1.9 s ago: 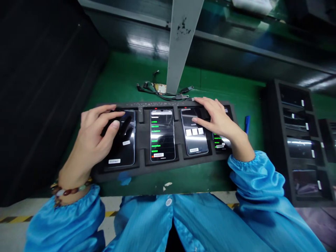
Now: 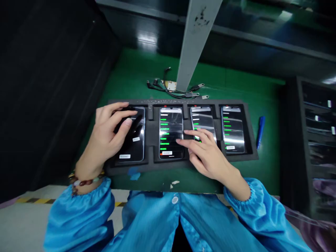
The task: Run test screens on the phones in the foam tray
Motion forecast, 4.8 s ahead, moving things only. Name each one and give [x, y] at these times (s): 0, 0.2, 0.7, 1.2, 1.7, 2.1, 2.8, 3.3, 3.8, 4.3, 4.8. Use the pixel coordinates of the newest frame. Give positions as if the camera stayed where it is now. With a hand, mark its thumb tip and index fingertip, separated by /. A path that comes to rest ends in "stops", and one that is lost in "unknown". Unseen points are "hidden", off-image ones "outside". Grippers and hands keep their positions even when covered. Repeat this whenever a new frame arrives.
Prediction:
left hand: [129, 121]/[135, 114] [128, 123]/[136, 113] [131, 120]/[137, 110] [197, 111]/[185, 101] [194, 111]/[181, 101] [140, 97]/[136, 98] [120, 117]/[126, 99] [157, 135]/[159, 117] [188, 130]/[198, 121] [186, 128]/[198, 124] [174, 118]/[188, 110]
right hand: [193, 152]/[174, 143] [191, 147]/[175, 134] [192, 157]/[174, 153] [200, 157]/[186, 153] [221, 145]/[207, 136] [220, 142]/[210, 132] [246, 140]/[243, 124] [240, 136]/[236, 121] [245, 131]/[235, 120] [247, 146]/[235, 137] [228, 141]/[216, 131]

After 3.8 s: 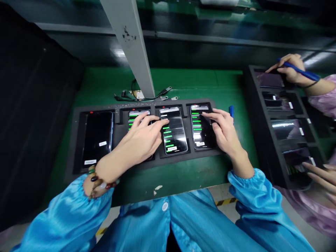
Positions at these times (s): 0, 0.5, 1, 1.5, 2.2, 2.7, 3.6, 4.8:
left hand: [159, 133]/[170, 123] [158, 132]/[171, 126] [139, 125]/[154, 115] [77, 127]/[84, 113] [120, 142]/[132, 128] [120, 142]/[134, 132] [116, 146]/[130, 137] [117, 141]/[127, 131]
right hand: [214, 123]/[204, 115] [217, 136]/[206, 131] [198, 136]/[186, 129] [189, 126]/[178, 118] [187, 135]/[176, 126] [188, 131]/[176, 122] [187, 128]/[174, 119] [217, 130]/[207, 123]

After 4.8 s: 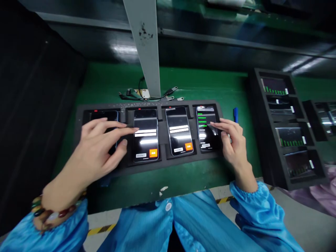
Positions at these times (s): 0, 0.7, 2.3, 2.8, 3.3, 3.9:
smartphone with lit screen: [180, 131] [180, 131] [180, 131] [178, 130] [188, 128] [181, 131]
smartphone with lit screen: [208, 128] [208, 128] [216, 127] [210, 127] stops
left hand: [124, 142]/[133, 131] [135, 140]/[145, 131] [159, 141]/[155, 122] [165, 146]/[164, 128] [137, 142]/[133, 126] [128, 167]/[140, 156]
right hand: [224, 132]/[214, 125] [224, 135]/[213, 127] [212, 125]/[223, 105] [164, 131]/[175, 102] [177, 125]/[182, 96] [212, 155]/[203, 147]

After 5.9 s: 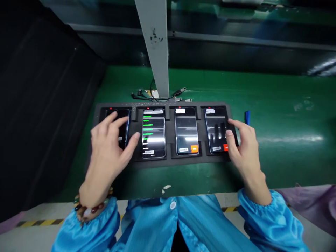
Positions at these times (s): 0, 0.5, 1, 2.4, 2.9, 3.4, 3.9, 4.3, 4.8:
black foam tray: [170, 133] [160, 139] [160, 138] [161, 134] stops
smartphone with lit screen: [154, 134] [139, 139] [139, 139] [142, 134] stops
smartphone with lit screen: [187, 131] [175, 137] [176, 135] [179, 129] stops
smartphone with lit screen: [217, 130] [208, 135] [208, 133] [209, 130] stops
left hand: [135, 135]/[126, 118] [108, 137]/[92, 125] [134, 138]/[117, 115] [172, 123]/[170, 105] [183, 121]/[187, 102] [182, 121]/[192, 100] [103, 123]/[73, 104] [104, 131]/[94, 112] [109, 139]/[115, 131]
right hand: [229, 131]/[229, 119] [246, 140]/[243, 125] [231, 131]/[228, 115] [221, 127]/[220, 116] [223, 127]/[222, 120] [223, 128]/[221, 119] [220, 130]/[220, 118] [224, 131]/[215, 121] [221, 140]/[212, 135]

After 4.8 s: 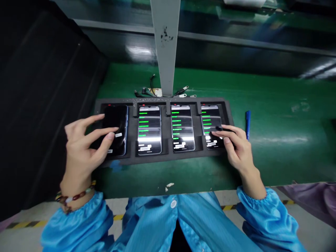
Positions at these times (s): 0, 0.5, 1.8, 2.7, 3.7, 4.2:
left hand: [113, 136]/[120, 128] [135, 140]/[144, 133] [126, 146]/[136, 136] [115, 127]/[113, 114] [98, 123]/[99, 115] [100, 125]/[99, 115]
right hand: [225, 139]/[215, 133] [230, 142]/[219, 134] [204, 146]/[193, 138] [225, 128]/[223, 116] [228, 127]/[225, 117] [227, 126]/[225, 116]

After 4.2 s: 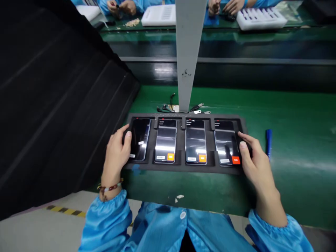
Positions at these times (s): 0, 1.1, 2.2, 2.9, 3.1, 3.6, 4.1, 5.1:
right hand: [241, 143]/[239, 133] [239, 143]/[238, 133] [215, 157]/[204, 146] [240, 153]/[229, 144] [238, 149]/[228, 138] [240, 158]/[230, 148] [219, 161]/[206, 149] [247, 145]/[243, 131]

